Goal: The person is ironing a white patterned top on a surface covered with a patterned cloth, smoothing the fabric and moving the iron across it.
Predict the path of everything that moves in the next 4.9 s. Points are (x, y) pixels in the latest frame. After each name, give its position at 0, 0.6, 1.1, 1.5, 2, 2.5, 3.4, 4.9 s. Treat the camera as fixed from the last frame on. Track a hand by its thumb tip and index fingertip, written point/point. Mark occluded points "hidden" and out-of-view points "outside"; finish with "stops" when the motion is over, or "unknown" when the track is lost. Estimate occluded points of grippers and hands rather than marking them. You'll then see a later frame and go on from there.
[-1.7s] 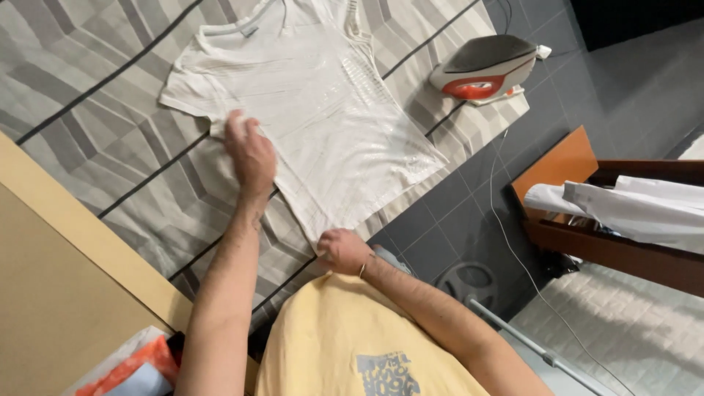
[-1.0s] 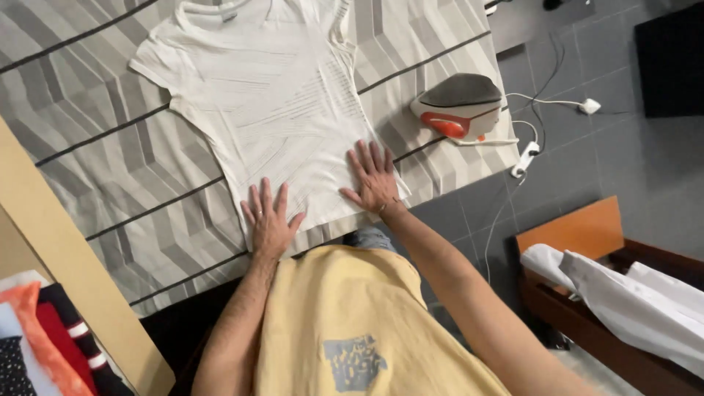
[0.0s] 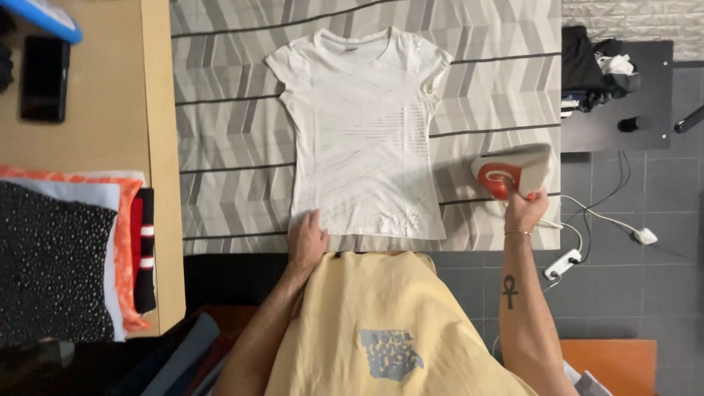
orange and white steam iron: (512, 173) (365, 171) (343, 182) (343, 190) (344, 196) (332, 199) (349, 200) (381, 168)
left hand: (326, 231)/(319, 210) (298, 212)/(288, 215) (296, 220)/(291, 223) (296, 223)/(291, 225) (296, 222)/(293, 224) (293, 224)/(289, 226) (288, 227)/(287, 228) (330, 222)/(316, 196)
right hand: (504, 181)/(524, 180) (361, 174)/(368, 151) (342, 197)/(336, 177) (339, 211)/(328, 191) (329, 206)/(333, 183) (320, 215)/(321, 193) (334, 208)/(346, 190) (372, 165)/(389, 149)

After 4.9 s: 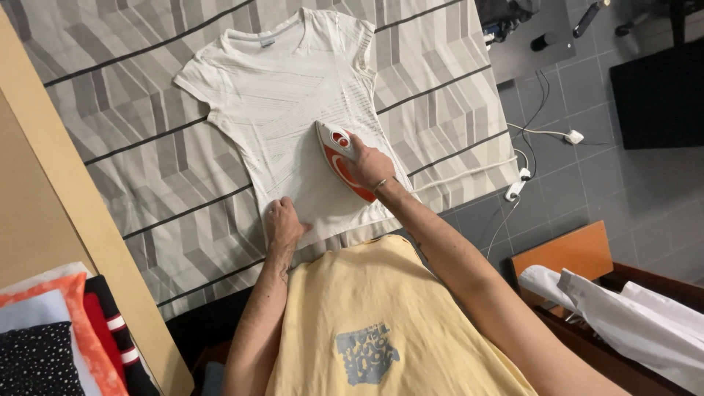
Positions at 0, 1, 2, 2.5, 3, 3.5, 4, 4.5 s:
orange and white steam iron: (348, 161) (371, 130) (382, 117) (379, 111) (376, 106) (357, 88) (345, 58) (344, 58)
white patterned T-shirt: (303, 123) (303, 123) (318, 119) (282, 84) (296, 91) (310, 121) stops
left hand: (311, 227)/(288, 207) (314, 224)/(287, 207) (364, 55)/(372, 52) (372, 61)/(372, 56) (382, 47)/(380, 36) (301, 120)/(283, 100) stops
right hand: (338, 160)/(348, 137) (365, 123)/(380, 114) (368, 116)/(382, 105) (359, 108)/(375, 98) (361, 98)/(374, 96) (348, 83)/(362, 70) (336, 55)/(350, 45) (338, 52)/(354, 50)

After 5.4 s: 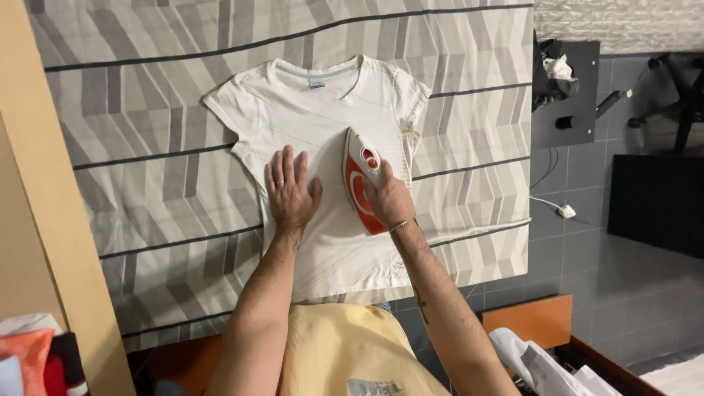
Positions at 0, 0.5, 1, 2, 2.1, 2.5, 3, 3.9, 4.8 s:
orange and white steam iron: (366, 181) (344, 217) (327, 255) (353, 204) (353, 191) (324, 208) (318, 253) (306, 260) (298, 283)
white patterned T-shirt: (330, 176) (330, 176) (330, 176) (330, 176) (330, 176) (330, 176) (330, 176) (316, 183) (293, 205)
left hand: (317, 178)/(304, 152) (272, 190)/(266, 168) (274, 212)/(260, 216) (262, 253)/(256, 258) (263, 253)/(256, 257) (263, 251)/(258, 255) (251, 220)/(245, 220) (259, 209)/(256, 206) (251, 211)/(249, 205)
right hand: (362, 182)/(379, 166) (341, 234)/(344, 202) (327, 278)/(314, 249) (342, 210)/(355, 184) (341, 190)/(354, 167) (315, 213)/(320, 182) (310, 273)/(305, 242) (304, 269)/(311, 236) (295, 304)/(286, 274)

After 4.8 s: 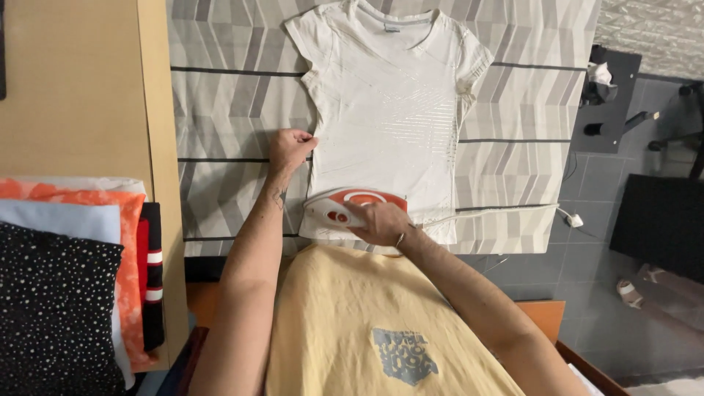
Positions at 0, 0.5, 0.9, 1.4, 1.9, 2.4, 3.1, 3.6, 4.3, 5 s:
orange and white steam iron: (355, 212) (360, 228) (379, 155) (363, 92) (361, 85) (364, 63) (357, 48) (358, 61) (361, 50) (370, 149)
white patterned T-shirt: (385, 123) (401, 120) (391, 104) (391, 104) (366, 123) (368, 120) (369, 121) (371, 136) (369, 135) (385, 118)
left hand: (315, 142)/(312, 138) (315, 142)/(311, 139) (330, 112)/(336, 103) (341, 107)/(329, 83) (356, 12)/(351, 14) outside (325, 24)/(308, 20) (310, 18)/(297, 19) (296, 20)/(293, 13) (312, 104)/(306, 107)
right hand: (351, 230)/(344, 203) (354, 247)/(349, 220) (374, 160)/(385, 138) (357, 89)/(373, 73) (360, 77)/(372, 66) (366, 61)/(379, 48) (356, 42)/(368, 32) (356, 53)/(366, 49) (358, 42)/(365, 40) (371, 154)/(382, 132)

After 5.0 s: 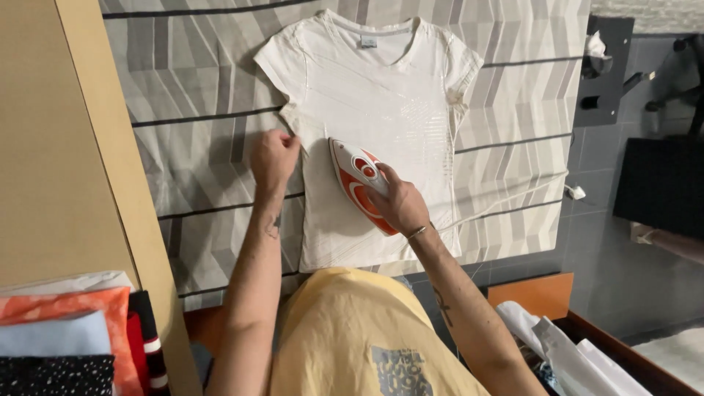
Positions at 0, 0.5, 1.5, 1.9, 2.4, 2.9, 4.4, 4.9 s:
orange and white steam iron: (365, 186) (363, 193) (355, 198) (354, 212) (367, 245) (368, 238) (369, 246) (358, 224)
left hand: (298, 141)/(292, 144) (302, 160)/(300, 157) (305, 158)/(295, 154) (299, 133)/(296, 133) (300, 170)/(297, 173) (307, 223)/(305, 226) (308, 214)/(297, 201) (310, 219)/(295, 209)
right hand: (367, 192)/(376, 166) (360, 197)/(369, 173) (348, 202)/(356, 174) (348, 227)/(347, 193) (361, 263)/(356, 232) (363, 253)/(365, 223) (357, 262)/(355, 230) (350, 235)/(358, 203)

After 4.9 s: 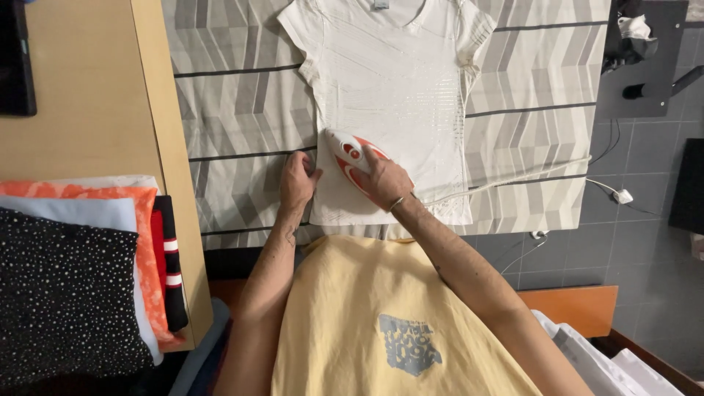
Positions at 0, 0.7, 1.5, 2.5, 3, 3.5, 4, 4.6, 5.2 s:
orange and white steam iron: (360, 164) (423, 146) (461, 198) (454, 193) (447, 202) (455, 201) (430, 126) (445, 51) (456, 70)
left hand: (321, 171)/(307, 159) (321, 172)/(306, 162) (321, 173)/(312, 162) (387, 221)/(386, 218) (380, 226)/(376, 222) (363, 216)/(356, 213) (364, 216)/(357, 213) (366, 218)/(355, 216) (366, 213)/(360, 210)
right hand: (351, 172)/(362, 146) (418, 142)/(436, 128) (456, 201)/(471, 177) (451, 209)/(443, 180) (448, 219)/(430, 194) (456, 205)/(454, 176) (429, 122)/(441, 107) (452, 38)/(460, 41) (456, 62)/(477, 53)

